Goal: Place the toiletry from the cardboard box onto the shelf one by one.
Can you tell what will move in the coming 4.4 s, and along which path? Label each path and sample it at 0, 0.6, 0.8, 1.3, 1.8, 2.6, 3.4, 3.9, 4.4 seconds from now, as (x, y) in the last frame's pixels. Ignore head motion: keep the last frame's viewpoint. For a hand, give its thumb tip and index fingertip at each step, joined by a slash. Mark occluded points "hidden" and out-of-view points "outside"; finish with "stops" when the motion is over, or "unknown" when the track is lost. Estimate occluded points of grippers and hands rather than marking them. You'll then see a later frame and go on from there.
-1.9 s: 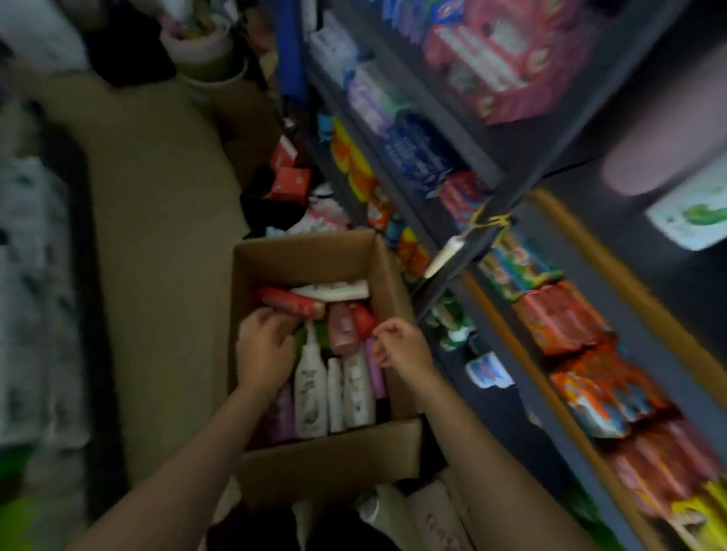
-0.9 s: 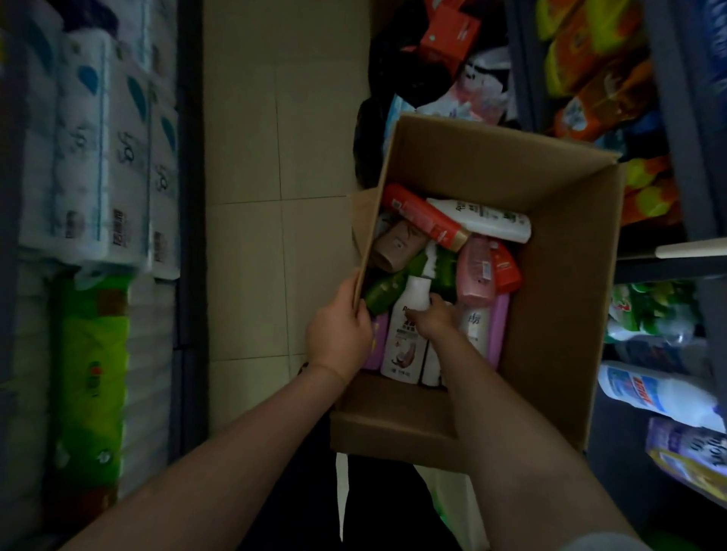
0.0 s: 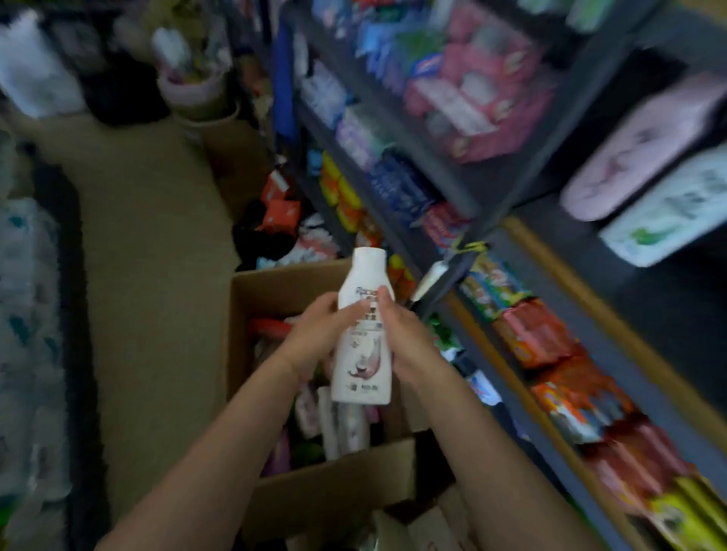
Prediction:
white Rocien bottle with brown-pink graphic: (363, 329) outside outside outside (722, 223) hidden hidden hidden (716, 218)
white tapered bottle with gold swirl: (353, 426) (353, 426) (353, 426) (353, 426) (353, 426) (353, 426) (342, 411) (317, 393) (560, 281)
open cardboard box: (321, 392) (321, 392) (321, 392) (321, 392) (321, 392) (321, 392) (309, 351) (305, 372) (344, 355)
left hand: (368, 301)/(364, 303) (682, 242)/(676, 233) (643, 305)/(648, 250) (589, 306)/(615, 272) (588, 303)/(620, 270) (269, 378)/(240, 344) (251, 382)/(234, 374) (261, 366)/(246, 351) (569, 239)/(581, 257)
right hand: (376, 290)/(360, 306) (706, 323)/outside (724, 323)/outside (688, 273)/(708, 266) (653, 239)/(677, 234) (349, 376)/(348, 379) (327, 413)/(343, 415) (307, 397)/(312, 397) (527, 330)/(537, 291)

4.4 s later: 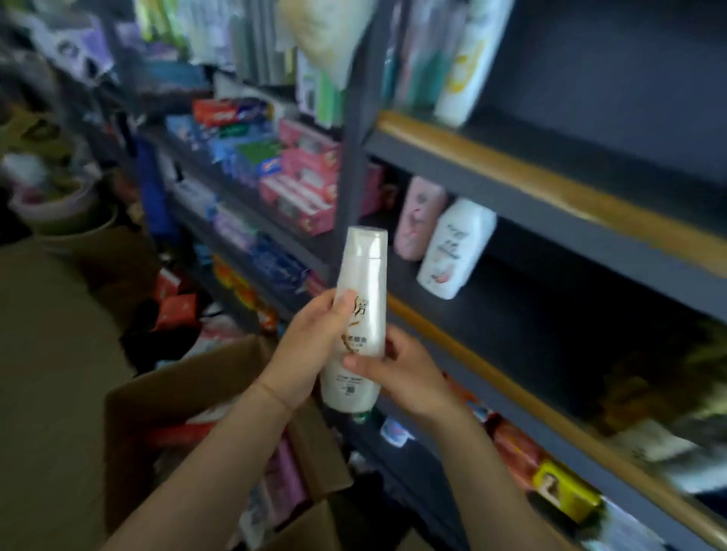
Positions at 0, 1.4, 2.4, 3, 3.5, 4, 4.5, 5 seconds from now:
white tapered bottle with gold swirl: (357, 320) (513, 271) hidden hidden hidden (511, 276) stops
white Rocien bottle with green aloe graphic: hidden hidden (258, 523) (257, 517) (221, 425) (280, 259) (614, 92) (560, 92)
open cardboard box: (222, 449) (222, 449) (211, 454) (220, 448) (219, 467) stops
left hand: (346, 290)/(368, 299) (460, 353)/(461, 322) (126, 519)/(105, 484) (132, 517)/(112, 484) (159, 450)/(137, 433) (295, 248)/(307, 250) (498, 90)/(484, 79) (485, 174)/(486, 120)
right hand: (343, 365)/(351, 332) (499, 279)/(538, 275) (234, 518)/(252, 507) (235, 525)/(255, 509) (201, 428)/(201, 425) (298, 275)/(298, 270) (573, 127)/(625, 64) (540, 119)/(566, 105)

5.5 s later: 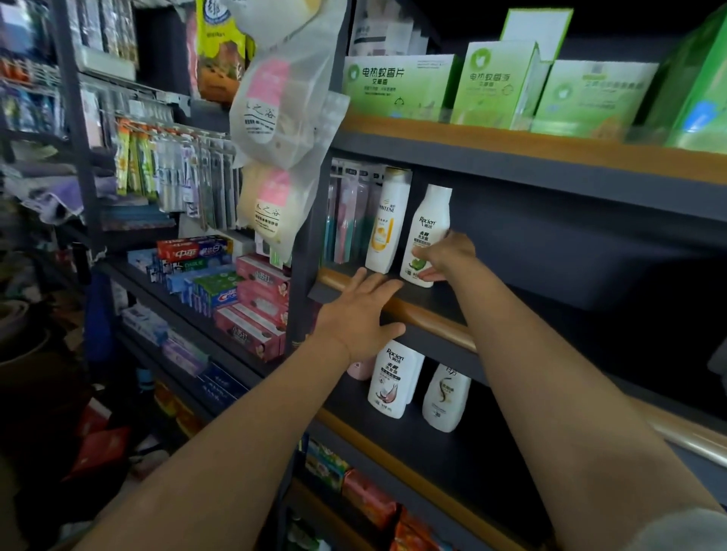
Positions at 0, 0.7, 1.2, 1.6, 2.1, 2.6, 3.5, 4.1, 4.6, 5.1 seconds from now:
coral pink tapered bottle: outside outside outside outside outside outside (385, 464) (442, 403) (442, 394) (444, 391)
left hand: (402, 319)/(401, 275) (174, 550)/(180, 538) outside outside outside outside (418, 506)/(403, 466) (391, 479)/(399, 439) (388, 477)/(401, 437) (358, 482)/(367, 450)
right hand: (409, 254)/(427, 248) (247, 478)/(243, 486) outside outside outside outside (361, 550)/(371, 516) (427, 444)/(452, 419) (430, 415)/(459, 402) (423, 429)/(438, 417)

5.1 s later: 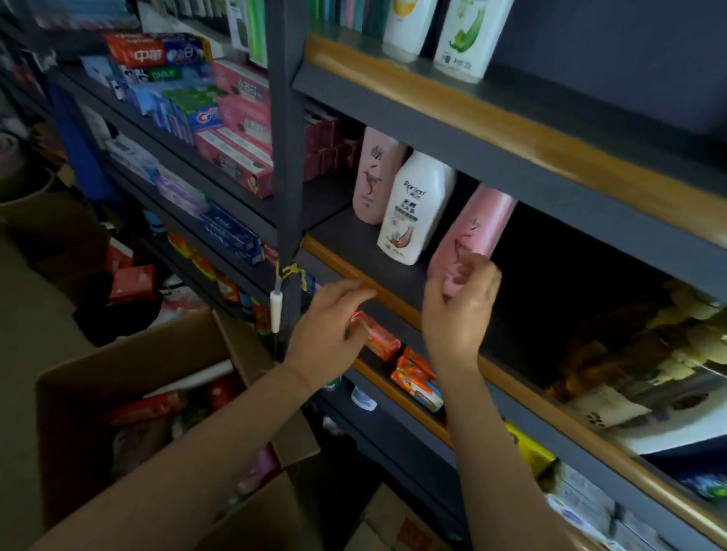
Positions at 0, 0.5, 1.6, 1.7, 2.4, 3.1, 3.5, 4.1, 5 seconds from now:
coral pink tapered bottle: (469, 239) hidden hidden hidden (459, 255) stops
green shampoo bottle: (163, 482) (163, 482) (171, 480) (178, 475) (117, 385) outside outside outside hidden
open cardboard box: (170, 432) (170, 432) (162, 427) (161, 429) (90, 494) hidden hidden hidden (171, 448)
left hand: (361, 320)/(374, 291) (110, 462)/(91, 439) (79, 497)/(54, 490) (78, 497)/(56, 490) (107, 358)/(127, 368) (424, 85)/(434, 9) (450, 113)/(450, 42) (454, 106)/(453, 41) (66, 508)/(27, 509)
right hand: (442, 272)/(461, 261) (210, 443)/(212, 447) (146, 502)/(184, 488) (167, 496)/(195, 483) (144, 343)/(132, 368) outside (555, 13)/(590, 3) outside (183, 472)/(176, 483)

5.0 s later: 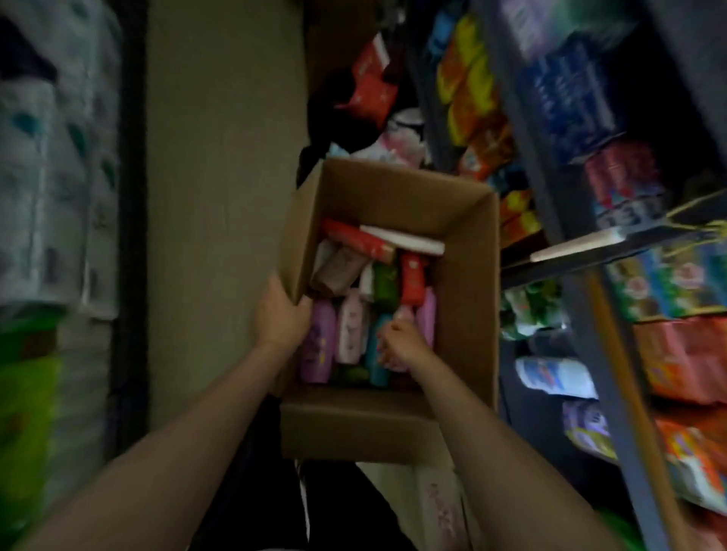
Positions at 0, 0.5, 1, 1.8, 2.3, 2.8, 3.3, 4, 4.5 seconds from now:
pale pink bottle with pink cap: (351, 327) (349, 325) (349, 322) (696, 196) hidden hidden hidden hidden hidden
open cardboard box: (392, 307) (398, 290) (404, 283) (440, 367) stops
left hand: (306, 297)/(278, 272) (301, 291)/(304, 277) (304, 291)/(303, 270) outside/(711, 170) unknown
right hand: (384, 331)/(379, 339) (341, 339)/(358, 342) (329, 334)/(349, 345) (719, 253)/(658, 210) unknown

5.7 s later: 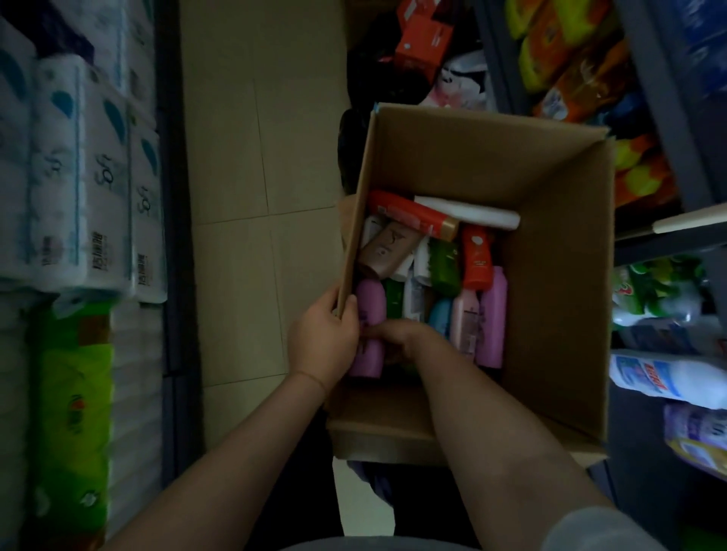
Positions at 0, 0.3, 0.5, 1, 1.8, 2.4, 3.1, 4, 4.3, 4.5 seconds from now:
purple-pink shampoo bottle: (368, 329) (416, 339) (601, 334) hidden hidden hidden hidden hidden hidden hidden
open cardboard box: (477, 284) (489, 310) (692, 384) (692, 384) (692, 384) (692, 384) (692, 384) (490, 244) (494, 239) (491, 249)
left hand: (349, 292)/(350, 290) (380, 279)/(360, 262) (593, 217)/(559, 206) unknown
right hand: (353, 336)/(359, 339) (410, 346)/(400, 340) (553, 360)/(522, 315) unknown

